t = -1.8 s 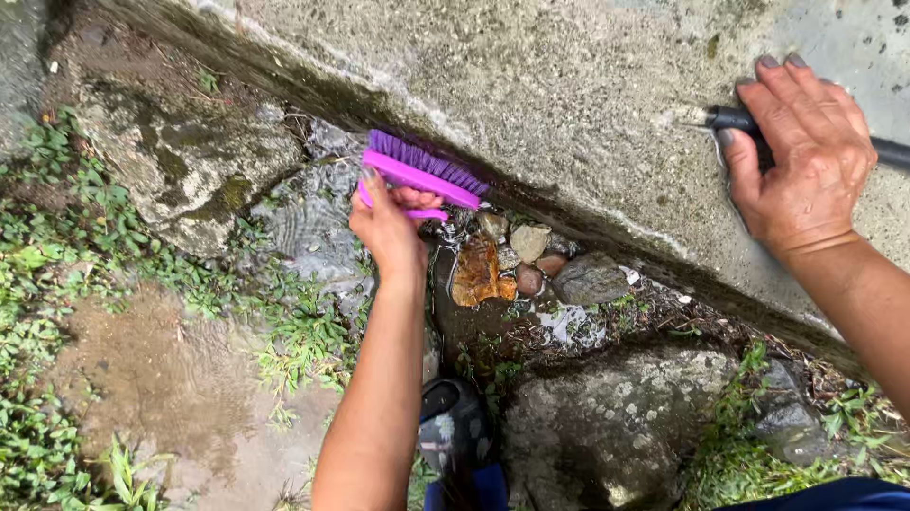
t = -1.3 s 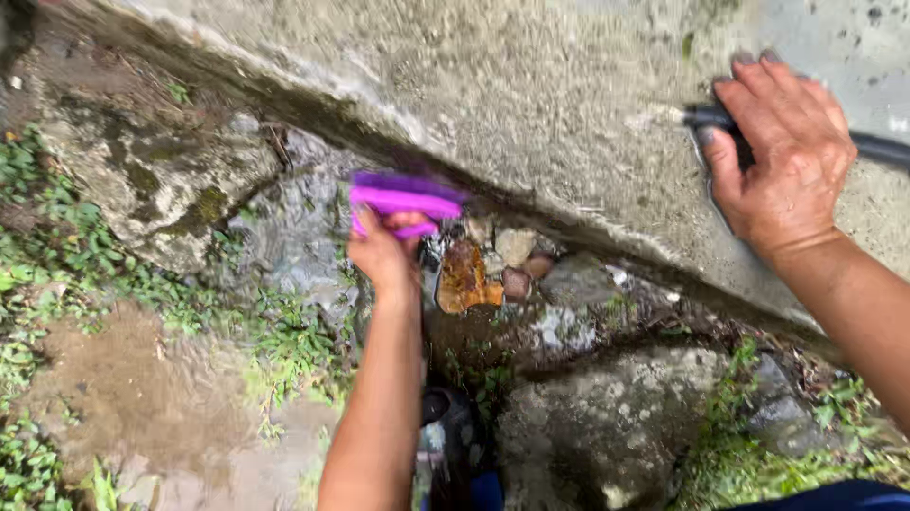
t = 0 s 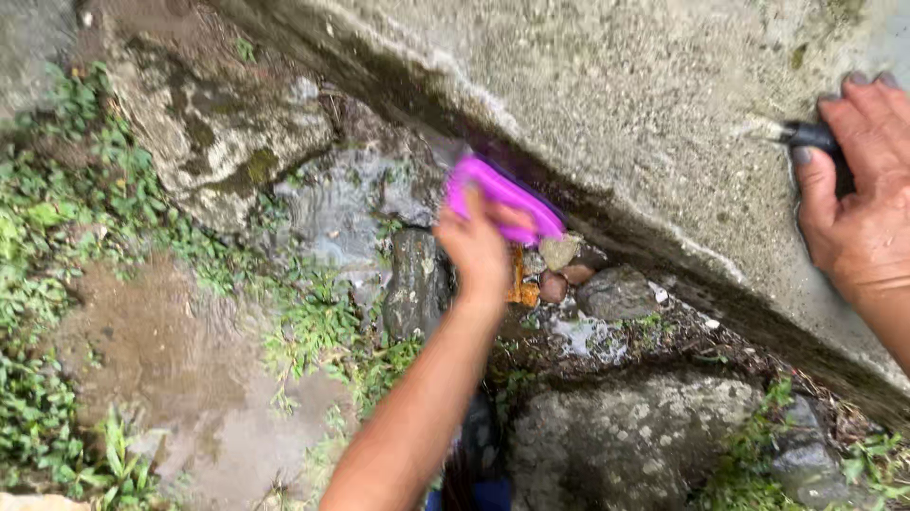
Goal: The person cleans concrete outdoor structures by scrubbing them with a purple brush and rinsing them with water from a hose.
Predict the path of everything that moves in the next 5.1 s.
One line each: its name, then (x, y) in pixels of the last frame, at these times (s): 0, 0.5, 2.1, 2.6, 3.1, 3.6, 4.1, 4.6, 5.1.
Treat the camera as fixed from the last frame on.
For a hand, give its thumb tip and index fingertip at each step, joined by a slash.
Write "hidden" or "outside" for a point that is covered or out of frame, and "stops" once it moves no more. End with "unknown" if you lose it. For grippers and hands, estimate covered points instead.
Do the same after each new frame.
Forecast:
purple scrub brush: (506, 199) (381, 114) (537, 341) (537, 341) (537, 341) (537, 341) (537, 341) (537, 341) (522, 332)
black water hose: (808, 135) (814, 111) hidden (821, 100) (825, 97) (835, 88) (808, 116) (803, 102) (797, 102)
left hand: (472, 184)/(504, 205) (330, 116)/(358, 129) (551, 178)/(557, 187) (548, 177)/(552, 179) (552, 184)/(550, 187) (548, 174)/(552, 178) (562, 192)/(569, 202) (585, 270)/(570, 275) (545, 373)/(541, 357)

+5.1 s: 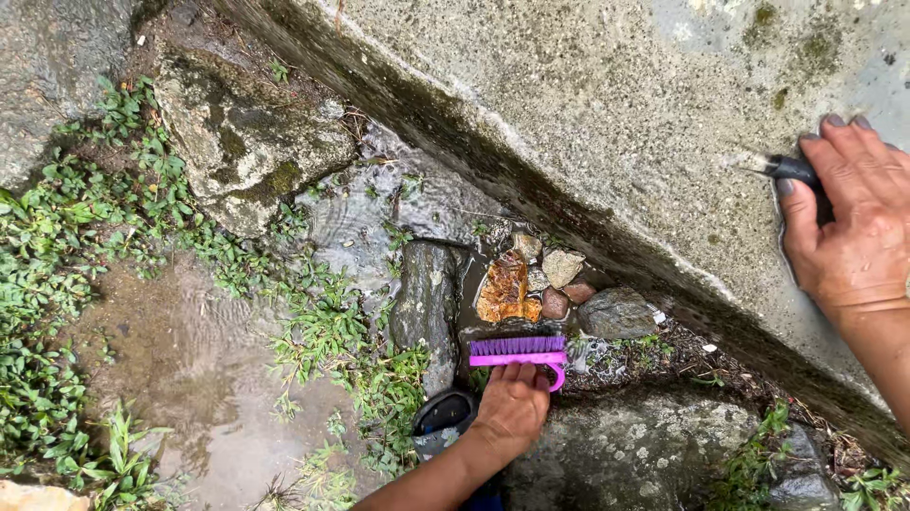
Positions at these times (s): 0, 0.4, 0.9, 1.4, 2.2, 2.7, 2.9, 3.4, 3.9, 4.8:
purple scrub brush: (518, 356) (605, 277) (600, 253) (589, 222) (429, 152) (622, 308) (513, 285) (500, 311) (495, 321) (479, 316)
black water hose: (792, 169) (780, 182) (781, 192) (776, 182) (785, 187) (797, 175) (788, 172) (768, 183) (665, 63) (649, 69)
left hand: (536, 400)/(533, 383) (603, 313)/(573, 324) (592, 283)/(576, 300) (581, 253)/(569, 268) (444, 165)/(410, 180) (621, 316)/(589, 288) (540, 304)/(515, 267) (509, 323)/(491, 289) (505, 342)/(491, 308) (492, 333)/(450, 296)
right hand: (804, 193)/(818, 163) (791, 200)/(806, 177) (777, 203)/(795, 176) (770, 193)/(786, 170) (787, 205)/(806, 182) (795, 187)/(813, 157) (789, 184)/(810, 154) (774, 186)/(796, 163) (668, 84)/(695, 63) (647, 85)/(666, 48)

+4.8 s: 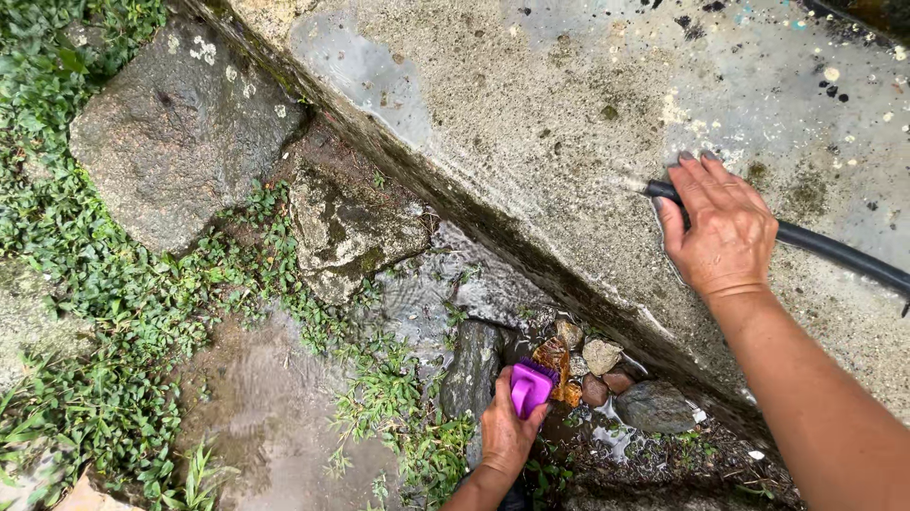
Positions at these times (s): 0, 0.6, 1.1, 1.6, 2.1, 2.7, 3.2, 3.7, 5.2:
purple scrub brush: (532, 387) (532, 210) (626, 72) (651, 111) (638, 169) (636, 159) (544, 112) (540, 121) (506, 107)
black water hose: (663, 189) (679, 173) (705, 182) (731, 183) (728, 199) (704, 220) (719, 242) (702, 257) outside
left hand: (544, 405)/(506, 367) (541, 242)/(507, 177) (617, 106)/(613, 34) (641, 147)/(638, 85) (627, 194)/(622, 119) (642, 182)/(630, 117) (555, 148)/(528, 99) (542, 156)/(523, 108) (523, 133)/(484, 102)
right hand: (662, 200)/(675, 174) (683, 184)/(703, 163) (711, 195)/(727, 164) (738, 200)/(756, 163) (730, 218)/(753, 178) (705, 233)/(727, 193) (723, 255)/(740, 219) (707, 271)/(724, 234) outside

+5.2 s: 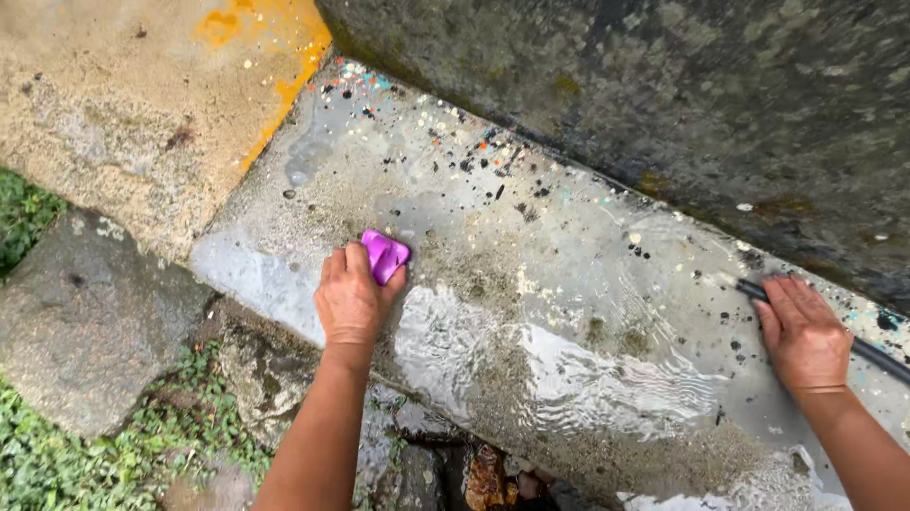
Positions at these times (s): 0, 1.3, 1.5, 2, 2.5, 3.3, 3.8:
purple scrub brush: (382, 255) (379, 291) (366, 291) (380, 311) (344, 336) (306, 334) (456, 423)
black water hose: (752, 290) (485, 210) (480, 194) (490, 202) (490, 201) (490, 201) (496, 210)
left hand: (400, 270)/(363, 257) (394, 310)/(360, 279) (389, 318)/(356, 295) (399, 339)/(369, 317) (367, 356)/(328, 333) (347, 338)/(301, 339) (449, 410)/(436, 418)
right hand: (753, 298)/(763, 278) (495, 215)/(495, 198) (494, 201)/(494, 186) (500, 209)/(501, 193) (499, 206)/(500, 188) (498, 206)/(500, 192) (509, 215)/(510, 207)

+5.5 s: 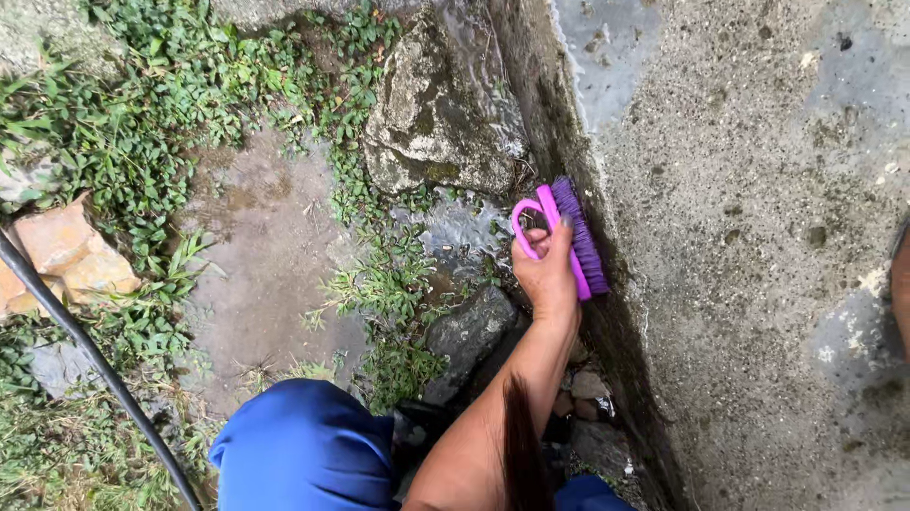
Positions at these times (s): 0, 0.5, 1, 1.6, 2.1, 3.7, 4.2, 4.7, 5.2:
purple scrub brush: (566, 238) (584, 223) (584, 284) (563, 228) (567, 209) (589, 234) (590, 257) (576, 258) (572, 283)
black water hose: hidden hidden hidden outside outside hidden hidden (756, 271) (741, 285)
left hand: (568, 237)/(549, 247) (599, 229)/(576, 214) (605, 293)/(565, 255) (590, 251)/(550, 228) (598, 245)/(560, 218) (603, 254)/(581, 240) (602, 270)/(583, 260) (583, 265)/(568, 262) (577, 278)/(569, 283)

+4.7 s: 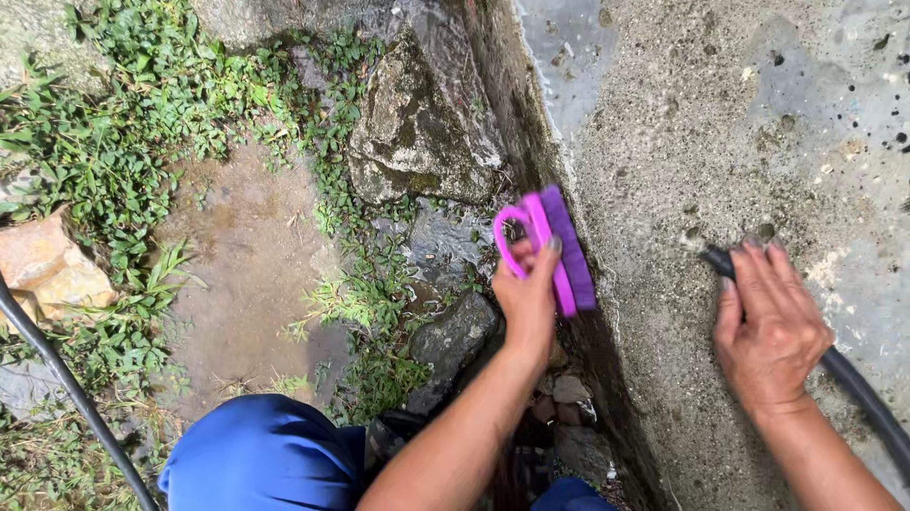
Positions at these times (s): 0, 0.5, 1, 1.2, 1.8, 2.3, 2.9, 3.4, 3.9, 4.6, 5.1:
purple scrub brush: (550, 253) (549, 278) (560, 295) (535, 229) (562, 316) (561, 305) (564, 346) (569, 346) (555, 304) (518, 110) (528, 134)
black water hose: (719, 260) (707, 273) (720, 275) (724, 270) (729, 269) (728, 268) (716, 258) (718, 261) (716, 264) (718, 240) hidden
left hand: (557, 259)/(544, 257) (553, 272)/(547, 278) (563, 292)/(551, 301) (544, 238)/(529, 249) (565, 293)/(536, 303) (563, 281)/(540, 296) (565, 327)/(549, 338) (568, 323)/(548, 337) (559, 281)/(537, 291) (530, 119)/(506, 135) (547, 124)/(505, 140)
right hand: (743, 269)/(748, 251) (723, 283)/(731, 264) (740, 293)/(741, 277) (746, 299)/(746, 275) (748, 290)/(750, 271) (746, 289)/(749, 271) (739, 282)/(740, 265) (740, 283)/(740, 263) (743, 284)/(741, 264) (746, 266)/(743, 247) (637, 124)/(639, 108)

